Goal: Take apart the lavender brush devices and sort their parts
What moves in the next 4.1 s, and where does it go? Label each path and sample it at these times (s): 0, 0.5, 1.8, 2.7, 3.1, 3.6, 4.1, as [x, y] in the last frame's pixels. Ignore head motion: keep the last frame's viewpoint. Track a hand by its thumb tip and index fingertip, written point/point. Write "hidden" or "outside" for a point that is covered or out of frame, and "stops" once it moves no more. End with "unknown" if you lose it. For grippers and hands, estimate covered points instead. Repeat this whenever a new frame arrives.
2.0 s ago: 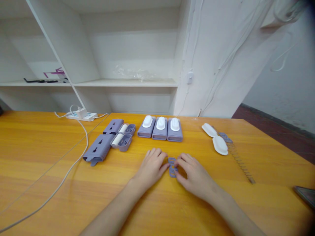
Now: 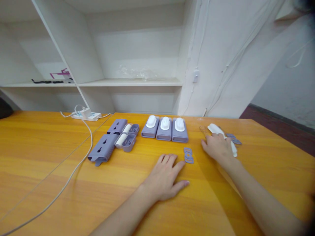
flat lavender slotted plate: [188, 155] [188, 155] [188, 155] [188, 155] [189, 154] [189, 152] [207, 161]
long metal spring: [205, 134] [210, 135] [214, 140] stops
right hand: [204, 139]/[208, 142] [213, 141]/[216, 141] [240, 143]/[239, 142] [230, 148]/[233, 142] [190, 157]/[190, 151] [198, 158]/[192, 157] [202, 154]/[201, 156]

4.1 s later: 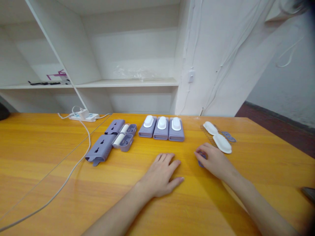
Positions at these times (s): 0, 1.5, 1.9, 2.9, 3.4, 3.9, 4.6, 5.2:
flat lavender slotted plate: [201, 159] [201, 159] [201, 159] [201, 159] [201, 159] [204, 154] [223, 149] [235, 146]
flat lavender slotted plate: [229, 137] [225, 134] [224, 133] [221, 130] stops
right hand: [197, 152]/[197, 154] [230, 133]/[235, 137] [234, 133]/[235, 137] [230, 129]/[228, 129] [221, 137]/[222, 135] [209, 158]/[199, 149] unknown

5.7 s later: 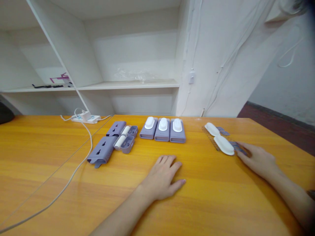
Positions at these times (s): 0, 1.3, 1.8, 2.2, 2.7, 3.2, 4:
left hand: [185, 182]/[183, 166] [185, 182]/[183, 167] [185, 182]/[183, 167] [179, 170]/[178, 164] [153, 147]/[152, 140] [157, 149]/[156, 138] [157, 149]/[156, 138]
right hand: [237, 150]/[235, 143] [243, 149]/[241, 143] [245, 146]/[244, 143] [222, 144]/[219, 139] [190, 151]/[187, 145] [185, 151]/[184, 141] [180, 149]/[179, 140]

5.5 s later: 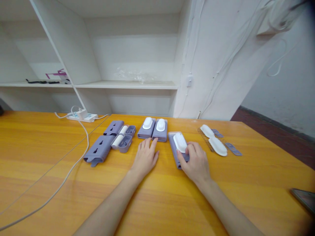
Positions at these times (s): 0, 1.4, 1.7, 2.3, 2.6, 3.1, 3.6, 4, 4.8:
lavender brush device body: [179, 150] [178, 149] [173, 158] [176, 156] [184, 154] [186, 150] [182, 158] [178, 160] [181, 153]
clear plastic roller cap: [173, 134] [170, 141] [161, 157] [160, 155] [156, 152] [155, 151] hidden hidden hidden
white lint roller: hidden [170, 141] [162, 157] [160, 155] [168, 152] [170, 147] [165, 158] [162, 161] [160, 148]
white oval brush head: [180, 142] [181, 146] [175, 153] [177, 152] [185, 149] [188, 146] [184, 154] [179, 155] [185, 150]
left hand: [157, 151]/[157, 139] [162, 154]/[161, 141] [172, 172]/[167, 145] [171, 174]/[164, 147] [165, 164]/[159, 146] [160, 154]/[157, 143] [179, 173]/[165, 149] [177, 173]/[163, 152] [163, 148]/[157, 143]
right hand: [179, 151]/[184, 152] [186, 159]/[182, 140] [176, 166]/[173, 143] [176, 165]/[180, 146] [183, 163]/[187, 144] [184, 158]/[191, 140] [181, 168]/[186, 144] [178, 170]/[180, 144] [180, 162]/[186, 142]

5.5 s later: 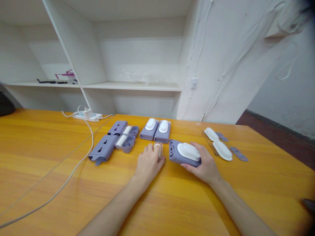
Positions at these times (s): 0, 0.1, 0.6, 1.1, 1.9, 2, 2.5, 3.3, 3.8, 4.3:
lavender brush device body: [185, 154] [185, 154] [185, 153] [185, 153] [183, 158] [181, 155] [180, 156] [176, 152] stops
clear plastic roller cap: [159, 150] [159, 151] [132, 159] [116, 152] [114, 157] stops
white lint roller: [157, 149] [158, 150] [130, 159] [118, 152] [116, 155] stops
white oval brush head: [188, 151] [189, 151] [188, 150] [189, 151] [182, 156] [182, 153] [185, 154] [183, 150] [184, 153] [187, 157]
left hand: [161, 157]/[159, 149] [157, 159]/[158, 151] [131, 167]/[131, 161] [118, 159]/[119, 153] [180, 156]/[169, 146] [178, 157]/[166, 146] [181, 173]/[174, 150] [180, 166]/[170, 147] [177, 166]/[174, 148] [172, 168]/[181, 153]
right hand: [183, 163]/[190, 144] [183, 162]/[190, 144] [183, 162]/[191, 143] [184, 162]/[191, 143] [185, 164]/[193, 144] [185, 160]/[194, 141] [176, 161]/[193, 139] [180, 157]/[186, 141] [181, 159]/[186, 145] [183, 164]/[188, 144]

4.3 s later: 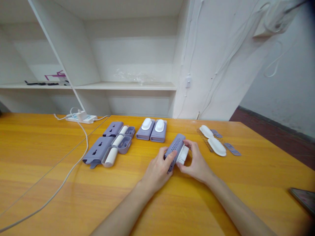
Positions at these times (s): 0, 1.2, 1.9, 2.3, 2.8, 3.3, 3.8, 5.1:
lavender brush device body: [174, 151] [173, 150] [175, 145] [175, 143] [169, 142] [170, 143] [171, 143] [172, 158]
white oval brush head: [183, 155] [182, 154] [182, 152] [183, 152] [195, 149] [225, 171] [229, 164] [235, 170]
left hand: [169, 166]/[176, 151] [168, 165]/[176, 152] [167, 160]/[178, 151] [166, 158]/[175, 149] [165, 158]/[168, 145] [166, 160]/[171, 147] [167, 160]/[171, 147] [160, 145]/[155, 140]
right hand: [179, 162]/[183, 142] [179, 161]/[184, 141] [183, 147]/[181, 143] [184, 147]/[182, 144] [193, 153]/[193, 143] [220, 170]/[222, 160] [225, 164]/[230, 155] [176, 173]/[170, 157]

